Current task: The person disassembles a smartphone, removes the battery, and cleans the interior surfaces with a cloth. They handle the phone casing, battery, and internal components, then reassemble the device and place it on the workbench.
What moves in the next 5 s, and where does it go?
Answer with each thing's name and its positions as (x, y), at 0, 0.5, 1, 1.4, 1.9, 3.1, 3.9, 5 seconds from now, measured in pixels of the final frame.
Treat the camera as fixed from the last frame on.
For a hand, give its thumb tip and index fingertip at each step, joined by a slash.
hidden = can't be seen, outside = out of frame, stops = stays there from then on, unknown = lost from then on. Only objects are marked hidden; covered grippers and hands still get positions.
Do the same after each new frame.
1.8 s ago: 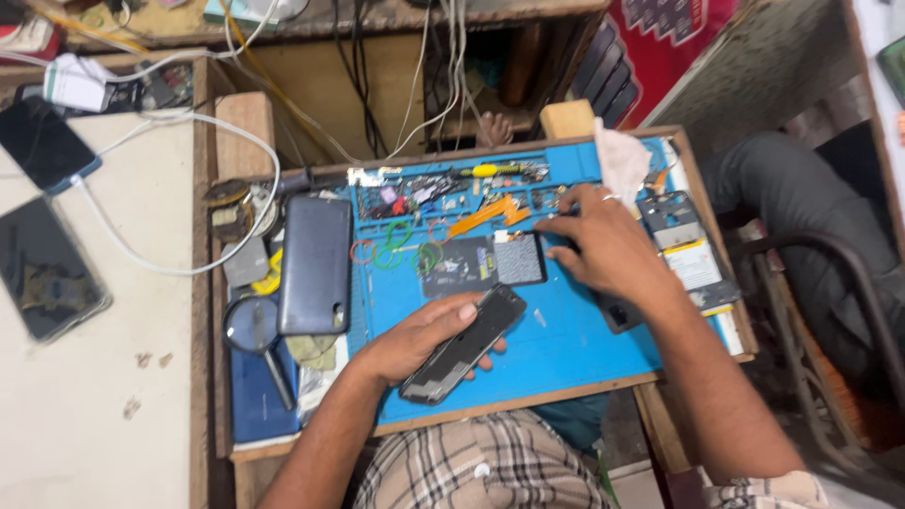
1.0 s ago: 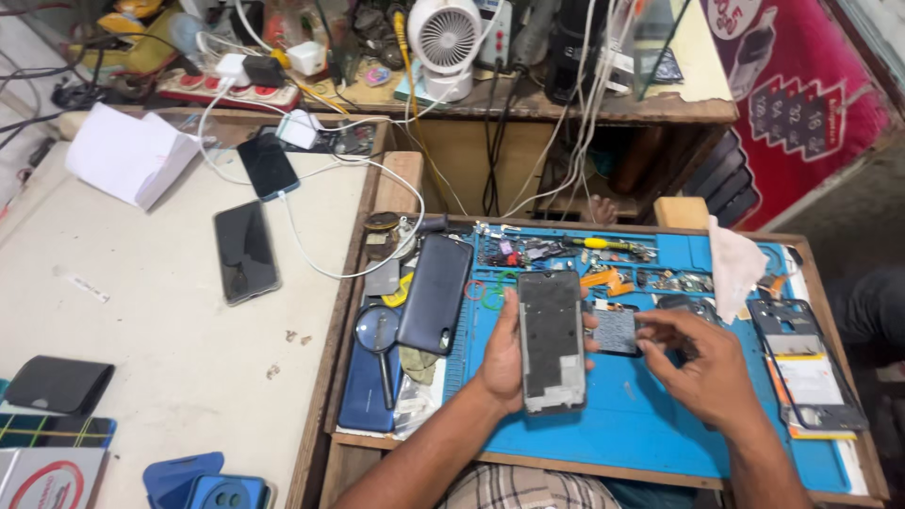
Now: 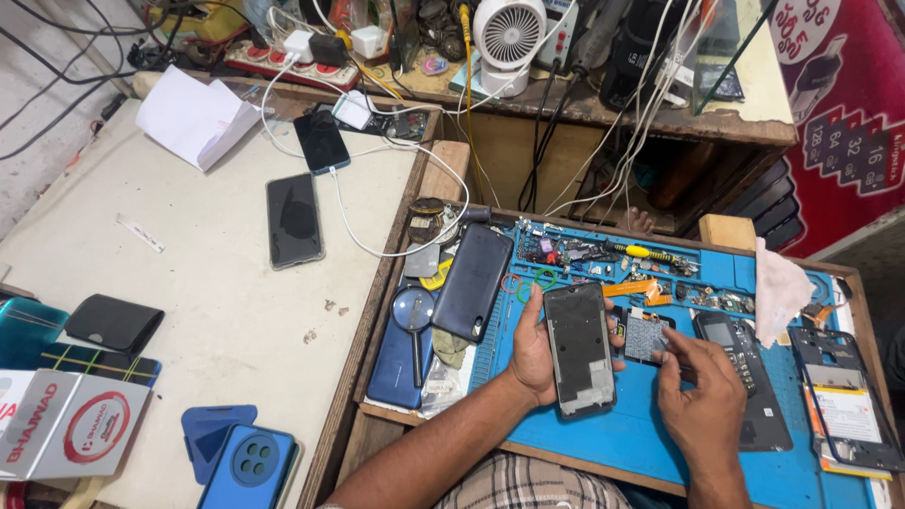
black and grey smartphone display frame: (580, 349) (583, 357) (577, 350) (591, 347) (630, 416) (623, 397) (615, 377) (619, 384)
left hand: (528, 285)/(608, 302) (535, 284)/(614, 309) (507, 287)/(597, 301) (503, 314)/(605, 295) (602, 323)/(643, 378) (615, 356)/(652, 400) (601, 339)/(647, 368) (606, 343)/(648, 376)
right hand: (667, 356)/(666, 328) (662, 355)/(661, 341) (638, 383)/(630, 375) (649, 384)/(641, 378) (703, 422)/(688, 414) (706, 387)/(700, 381) (680, 380)/(682, 377) (672, 379)/(675, 373)

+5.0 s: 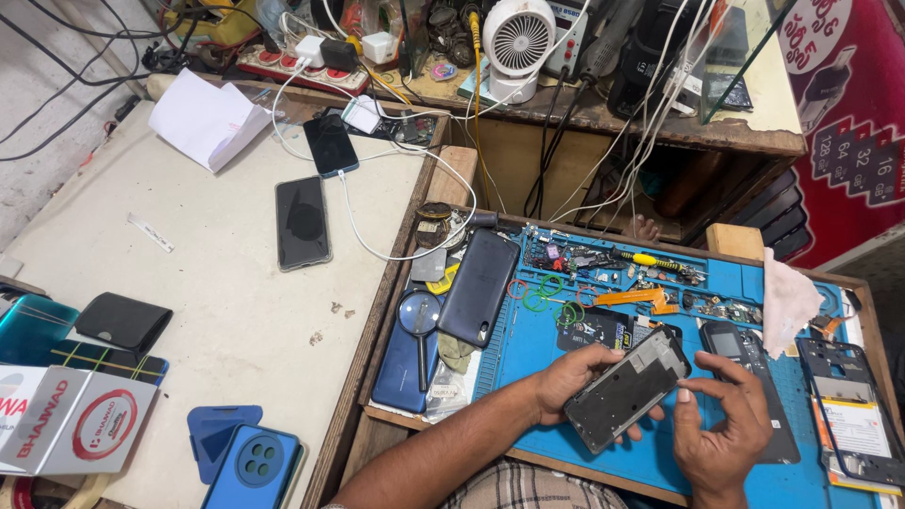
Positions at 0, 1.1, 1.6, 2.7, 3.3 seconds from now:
black and grey smartphone display frame: (628, 390) (626, 390) (626, 386) (615, 362) (608, 350)
left hand: (615, 349)/(658, 383) (614, 345)/(662, 379) (611, 325)/(671, 376) (585, 312)/(651, 339) (572, 311)/(640, 318)
right hand: (682, 387)/(686, 380) (681, 388)/(685, 381) (691, 390)/(692, 382) (696, 382)/(702, 373) (658, 383)/(662, 370)

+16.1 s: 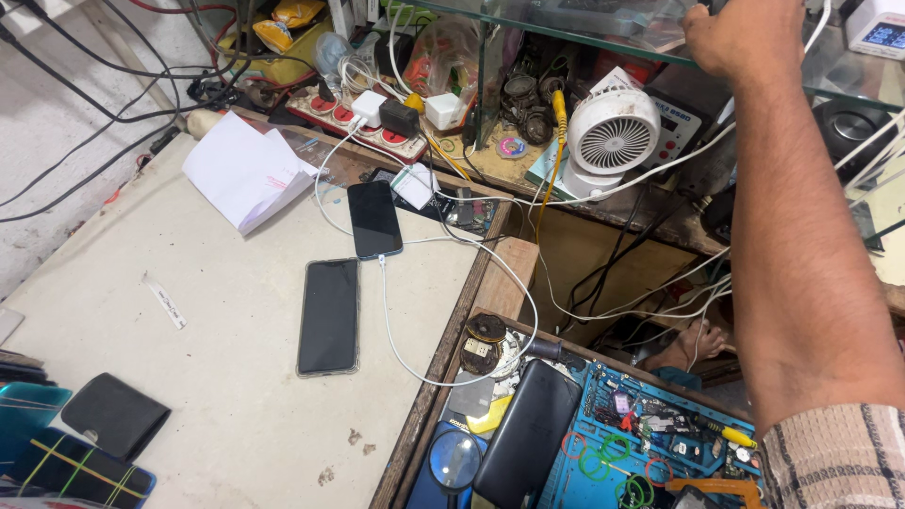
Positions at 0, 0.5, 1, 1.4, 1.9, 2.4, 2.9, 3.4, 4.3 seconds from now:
right hand: (690, 17)/outside outside outside outside outside outside outside outside outside

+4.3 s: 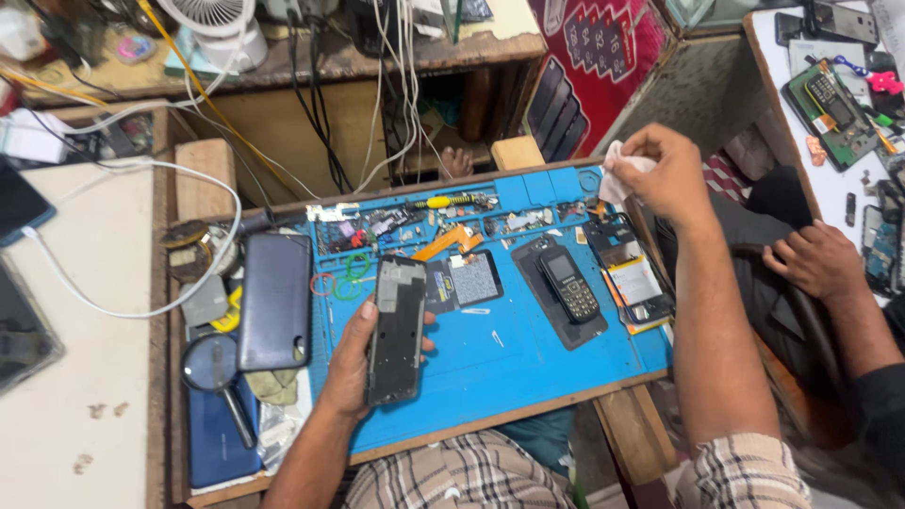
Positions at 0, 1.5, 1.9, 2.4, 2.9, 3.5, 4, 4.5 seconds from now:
black and grey smartphone display frame: (396, 331) (382, 320) (385, 320) (389, 327) (369, 314) (346, 301) (390, 337) (397, 337)
pale pink cloth: (619, 174) (578, 171) (574, 185) stops
left hand: (368, 303)/(411, 292) (341, 299)/(404, 291) (350, 293)/(408, 288) (347, 305)/(401, 296) (329, 291)/(391, 271) (308, 282)/(354, 252) (321, 310)/(403, 281) (320, 300)/(409, 284)
right hand: (612, 164)/(623, 155) (604, 178)/(610, 175) (589, 235)/(592, 209) (486, 326)/(485, 310) (499, 325)/(501, 307) (502, 324)/(488, 299) (492, 324)/(490, 315) (499, 327)/(489, 313)

